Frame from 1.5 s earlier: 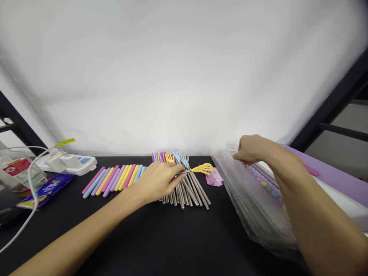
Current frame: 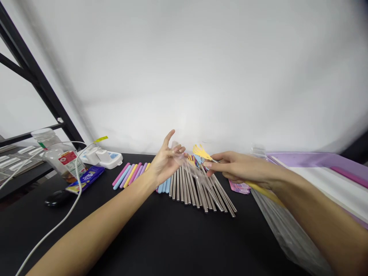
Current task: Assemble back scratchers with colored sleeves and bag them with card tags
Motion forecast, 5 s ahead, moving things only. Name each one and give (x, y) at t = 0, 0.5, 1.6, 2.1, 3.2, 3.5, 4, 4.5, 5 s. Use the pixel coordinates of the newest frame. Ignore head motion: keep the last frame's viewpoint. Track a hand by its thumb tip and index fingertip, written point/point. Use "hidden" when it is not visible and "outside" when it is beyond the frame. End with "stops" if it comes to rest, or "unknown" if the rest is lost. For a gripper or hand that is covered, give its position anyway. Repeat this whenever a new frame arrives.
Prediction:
back scratcher with yellow claw and yellow sleeve: (236, 174) (233, 161) (216, 165) (219, 157) (229, 152) (228, 154) (228, 156) stops
long clear plastic bag: (193, 166) (192, 160) (182, 222) (198, 211) (181, 213) (166, 211) (152, 214) (160, 217) (187, 219)
left hand: (182, 155)/(176, 130) (184, 150)/(179, 146) (181, 171)/(178, 171) (182, 150)/(183, 142) (185, 145)/(187, 145) (187, 145)/(184, 147) (188, 146)/(182, 152) (190, 147)/(184, 152) (182, 151)/(184, 144)
right hand: (203, 165)/(204, 172) (208, 163)/(212, 163) (208, 162)/(198, 155) (210, 147)/(205, 154) (230, 154)/(223, 151) (231, 156)/(223, 152) (235, 161)/(224, 156) (227, 162)/(223, 162) (228, 161)/(224, 162)

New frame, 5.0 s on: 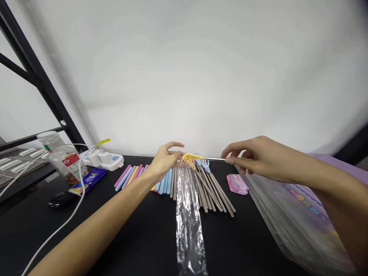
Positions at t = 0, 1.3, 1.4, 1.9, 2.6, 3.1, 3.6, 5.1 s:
back scratcher with yellow claw and yellow sleeve: (225, 159) (230, 161) (228, 163) (228, 167) (226, 173) (216, 179) (214, 175) (219, 162)
long clear plastic bag: (189, 219) (182, 218) (192, 218) (181, 222) (150, 216) (153, 214) (155, 223) (174, 147)
left hand: (183, 153)/(185, 146) (187, 154)/(190, 143) (185, 152)/(185, 140) (192, 156)/(192, 141) (200, 158)/(200, 145) (202, 154)/(205, 145) (188, 187)/(194, 158) (212, 167)/(208, 171)
right hand: (227, 162)/(223, 163) (231, 165)/(229, 165) (229, 167)/(229, 168) (231, 170)/(229, 172) (232, 174)/(228, 177) (222, 183)/(214, 172) (219, 179)/(212, 177) (223, 167)/(221, 163)

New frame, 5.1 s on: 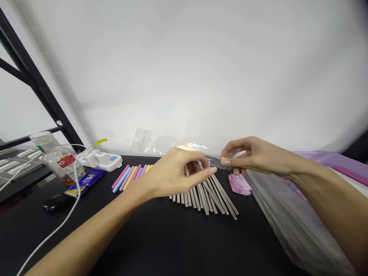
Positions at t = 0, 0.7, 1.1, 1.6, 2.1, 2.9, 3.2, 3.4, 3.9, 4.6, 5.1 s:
back scratcher with yellow claw and yellow sleeve: (220, 162) (192, 152) (184, 149) (181, 148) (175, 148) (181, 151) (180, 151) (177, 151) (185, 154) (192, 181) (208, 212)
long clear plastic bag: (173, 147) (169, 140) (175, 143) (176, 145) (175, 147) (176, 144) (175, 145) (172, 145) (181, 146) (191, 173) (214, 216)
left hand: (213, 168)/(208, 172) (185, 139)/(186, 144) (188, 143)/(191, 152) (183, 141)/(185, 147) (178, 139)/(182, 143) (196, 154)/(190, 150) (202, 166)/(184, 140) (206, 170)/(181, 138) (190, 146)/(187, 137) (176, 135)/(171, 135) (196, 158)/(187, 136)
right hand: (225, 168)/(223, 163) (223, 176)/(224, 176) (214, 178)/(209, 155) (210, 179)/(207, 167) (213, 182)/(213, 179) (201, 163)/(208, 161) (202, 158)/(211, 157) (201, 159)/(210, 157) (206, 173)/(211, 171) (216, 209)/(219, 200) (230, 183)/(228, 181)

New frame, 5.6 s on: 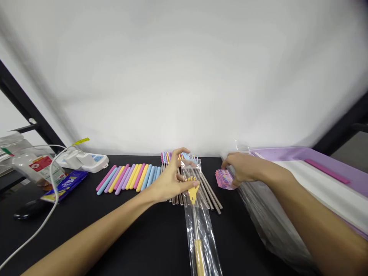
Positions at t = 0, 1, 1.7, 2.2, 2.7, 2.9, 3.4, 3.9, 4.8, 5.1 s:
back scratcher with yellow claw and yellow sleeve: (198, 239) (199, 245) (196, 239) (196, 244) (194, 245) (193, 246) (188, 241) (192, 240) (193, 241) (195, 243)
long clear plastic bag: (201, 230) (202, 232) (198, 227) (198, 231) (197, 231) (195, 231) (191, 230) (196, 230) stops
pink and purple card tag: (225, 176) (202, 160) (203, 160) (203, 155) (194, 162) (200, 162) (198, 163) (196, 164) (195, 170) (194, 171)
left hand: (201, 184)/(191, 155) (201, 190)/(196, 158) (197, 187)/(195, 157) (200, 191)/(195, 158) (200, 192)/(189, 152) (203, 195)/(194, 152) (202, 189)/(194, 155) (203, 187)/(196, 164) (205, 186)/(202, 175) (204, 190)/(202, 179)
right hand: (236, 185)/(223, 171) (218, 165)/(224, 164) (208, 164)/(204, 160) (200, 159)/(210, 159) (198, 161)/(192, 151) (198, 157)/(195, 156) (198, 161)/(197, 156) (198, 162)/(198, 164) (195, 164)/(197, 160) (193, 164)/(194, 162)

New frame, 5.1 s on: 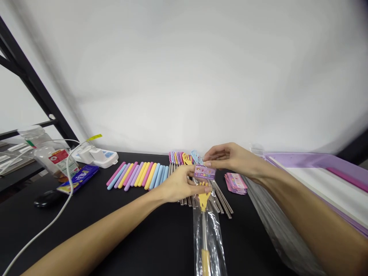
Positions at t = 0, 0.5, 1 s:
back scratcher with yellow claw and yellow sleeve: (205, 247) (207, 240) (214, 217)
long clear plastic bag: (208, 234) (209, 230) (219, 217)
pink and purple card tag: (205, 172) (202, 167) (193, 149)
left hand: (216, 193)/(213, 181) (214, 187)/(210, 179) (208, 164)/(204, 162)
right hand: (204, 166)/(204, 163) (205, 165)/(201, 164) (206, 171)/(205, 151)

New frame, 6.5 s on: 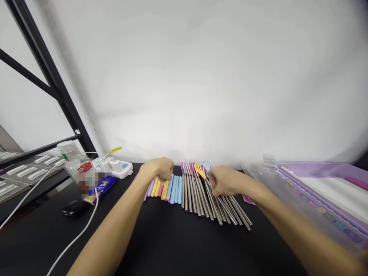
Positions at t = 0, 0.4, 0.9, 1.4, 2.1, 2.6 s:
metal rod with yellow claw: (210, 193) (211, 192) (210, 190) (209, 184) (210, 171) (222, 160)
yellow handle sleeve: (165, 190) (165, 190) (165, 188) (164, 184) (171, 188) (181, 180)
left hand: (164, 180)/(170, 178) (162, 180)/(168, 177) (164, 182)/(169, 176) (166, 178)/(170, 170) (179, 182)/(182, 179) (201, 169)/(197, 171)
right hand: (219, 194)/(217, 187) (217, 192)/(215, 185) (213, 189)/(214, 180) (214, 185)/(210, 176) (207, 170)/(208, 171) (216, 160)/(217, 160)

